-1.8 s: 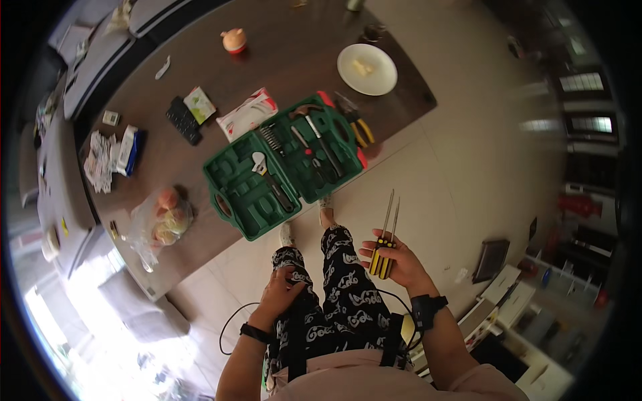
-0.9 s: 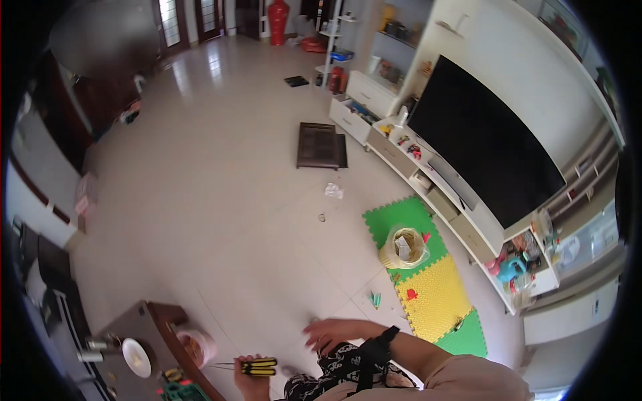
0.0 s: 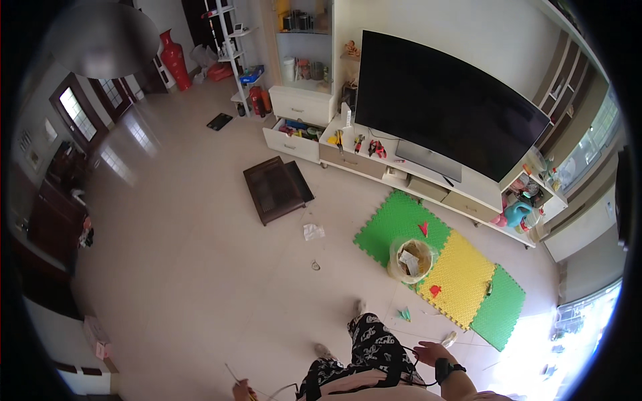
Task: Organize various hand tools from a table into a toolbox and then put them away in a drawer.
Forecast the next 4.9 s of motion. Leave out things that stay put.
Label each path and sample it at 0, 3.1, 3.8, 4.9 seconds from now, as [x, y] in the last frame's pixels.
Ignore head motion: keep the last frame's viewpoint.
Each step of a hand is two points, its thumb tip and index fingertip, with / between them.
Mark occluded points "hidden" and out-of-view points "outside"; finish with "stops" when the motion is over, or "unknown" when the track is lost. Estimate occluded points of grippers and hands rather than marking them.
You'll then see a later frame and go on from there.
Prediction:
pair of long yellow-black screwdrivers: [246, 389] hidden [295, 215] outside
yellow utility knife: hidden [365, 145] [288, 160] outside
stubby yellow-black screwdriver: hidden hidden [284, 172] outside
left hand: [242, 379]/[245, 381] [325, 251]/[330, 251] [283, 213]/[289, 211] outside
right hand: [424, 343]/[418, 344] [363, 152]/[368, 149] [294, 177]/[290, 171] outside

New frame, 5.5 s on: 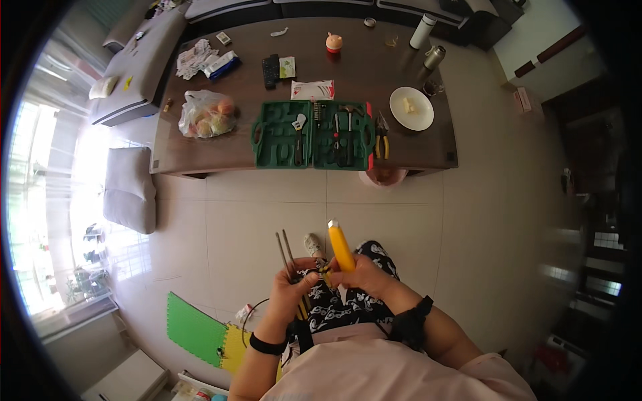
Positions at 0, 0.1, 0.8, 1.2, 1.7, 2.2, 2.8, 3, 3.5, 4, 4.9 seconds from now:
pair of long yellow-black screwdrivers: [296, 286] [272, 253] [249, 196] [234, 195] [235, 196] [237, 194] [241, 166] [247, 171] [248, 175] [249, 177] [249, 181]
yellow utility knife: [341, 248] [353, 209] [339, 156] [336, 156] [334, 152] [337, 151] [253, 164] [259, 169] [261, 173] [262, 175] [262, 179]
stubby yellow-black screwdriver: [324, 273] [334, 226] [326, 157] [326, 155] [324, 154] [325, 157] [317, 141] [322, 149] [322, 154] [323, 156] [323, 160]
left hand: [319, 274]/[314, 264] [293, 241]/[290, 232] [267, 197]/[266, 194] [251, 197]/[250, 196] [251, 199]/[250, 197] [253, 194]/[252, 194] [252, 160]/[256, 164] [258, 164]/[261, 169] [261, 169]/[264, 174] [262, 172]/[265, 177] [262, 175]/[265, 179]
right hand: [331, 276]/[332, 267] [338, 230]/[339, 226] [325, 164]/[330, 167] [324, 162]/[334, 163] [325, 155]/[332, 162] [326, 155]/[335, 159] [291, 163]/[294, 159] [322, 161]/[327, 150] [323, 163]/[328, 155] [324, 166]/[328, 157] [323, 171]/[327, 157]

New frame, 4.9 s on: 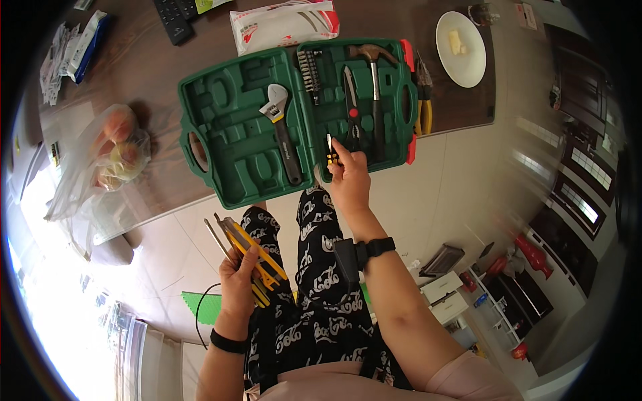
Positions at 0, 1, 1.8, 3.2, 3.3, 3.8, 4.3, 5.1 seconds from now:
pair of long yellow-black screwdrivers: [241, 269] [239, 270] [240, 268] [238, 270] [238, 269] [235, 268] [235, 247] [223, 246]
yellow utility knife: [257, 252] [253, 252] [254, 251] [253, 253] [253, 252] [250, 251] [247, 222] [250, 175]
left hand: [253, 248]/[259, 245] [251, 248]/[256, 246] [251, 247]/[256, 245] [250, 249]/[254, 247] [250, 250]/[254, 248] [247, 248]/[253, 246] [245, 228]/[252, 228] [230, 230]/[236, 224]
right hand: [332, 167]/[335, 142] [330, 156]/[338, 140] [332, 151]/[336, 148] [329, 148]/[339, 151] [329, 147]/[339, 150] [340, 158]/[352, 154] [256, 249]/[254, 239] [251, 202]/[254, 185]

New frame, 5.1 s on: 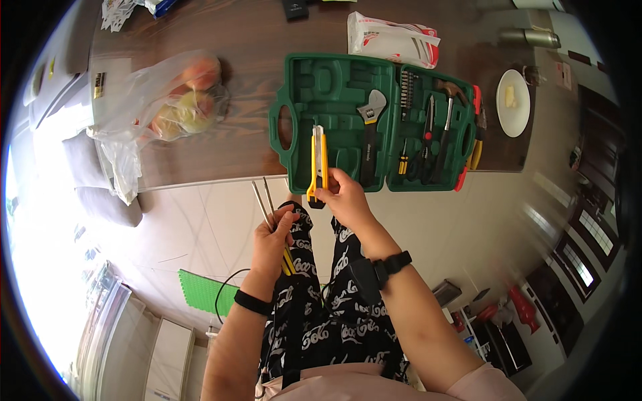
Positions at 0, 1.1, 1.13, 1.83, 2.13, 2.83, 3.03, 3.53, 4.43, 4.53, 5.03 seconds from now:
pair of long yellow-black screwdrivers: [275, 229] [281, 224] [283, 223] [262, 209] [282, 182] [265, 195] [277, 199] [283, 197] [279, 227] [281, 227] [285, 228]
yellow utility knife: [319, 166] [303, 188] [302, 192] [282, 185] [307, 161] [309, 156] [307, 152] [307, 151] [304, 173] [309, 174] [315, 172]
left hand: [289, 214]/[293, 210] [292, 203]/[298, 197] [292, 201]/[299, 195] [286, 196]/[276, 187] [305, 175]/[297, 165] [282, 183]/[273, 175] [294, 186]/[283, 176] [309, 189]/[286, 172] [303, 218]/[295, 207] [306, 220]/[299, 210] [310, 218]/[302, 210]
right hand: [315, 192]/[320, 177] [313, 202]/[307, 197] [314, 206]/[304, 203] [293, 223]/[289, 220] [305, 196]/[310, 186] [302, 177]/[312, 164] [302, 172]/[318, 156] [304, 171]/[322, 164] [309, 204]/[313, 195] [315, 189]/[312, 187] [315, 183]/[305, 177]

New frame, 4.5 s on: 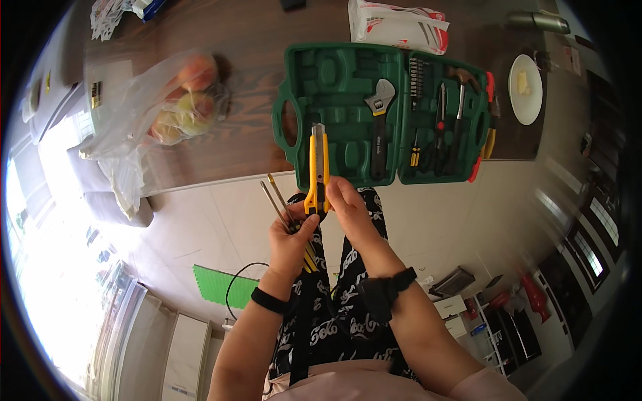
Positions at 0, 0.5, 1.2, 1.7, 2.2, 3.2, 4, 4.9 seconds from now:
pair of long yellow-black screwdrivers: [292, 226] [296, 227] [288, 193] [290, 189] [289, 186] [284, 181] [286, 173] [285, 170]
yellow utility knife: [318, 169] [324, 168] [315, 146] stops
left hand: [316, 217]/[309, 207] [320, 216]/[313, 208] [311, 181]/[300, 182] [315, 184]/[295, 183] [318, 185]/[292, 176] [306, 170]/[292, 173] [313, 168]/[293, 173] [313, 165]/[292, 172]
right hand: [325, 185]/[322, 183] [325, 180]/[314, 173] [313, 163]/[327, 136] [317, 158]/[331, 141] [318, 173]/[328, 143] [312, 129]/[333, 124] [313, 119]/[326, 109] [315, 116]/[322, 111]

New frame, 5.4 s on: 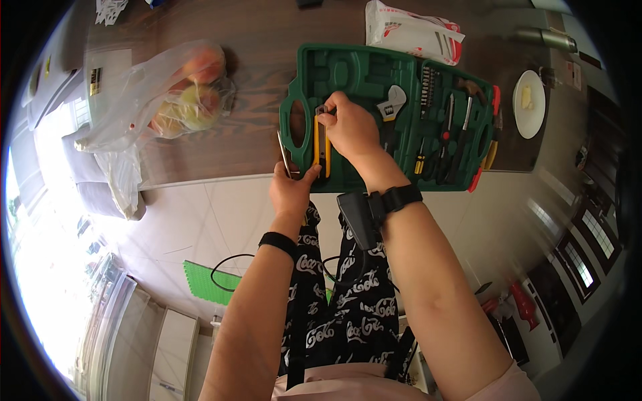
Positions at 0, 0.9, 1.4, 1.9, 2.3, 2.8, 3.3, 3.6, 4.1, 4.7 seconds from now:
pair of long yellow-black screwdrivers: [287, 170] [288, 180] [283, 181] [252, 171] [237, 147] [234, 141] [250, 127] [245, 125] [253, 124] [252, 129]
left hand: [317, 169]/[296, 172] [313, 185]/[296, 174] [310, 182]/[292, 175] [267, 150]/[262, 152] [245, 131]/[235, 131] [236, 126]/[218, 117] [283, 141]/[264, 124] [276, 145]/[255, 133] [278, 141]/[276, 136] [287, 148]/[281, 138]
right hand: [321, 118]/[330, 113] [318, 120]/[330, 113] [319, 119]/[336, 107] [370, 172]/[383, 155] [446, 194]/[452, 188] [458, 180]/[467, 179] [451, 172]/[457, 169] [456, 172]/[459, 165] [469, 186]/[470, 178] [478, 196]/[482, 185]

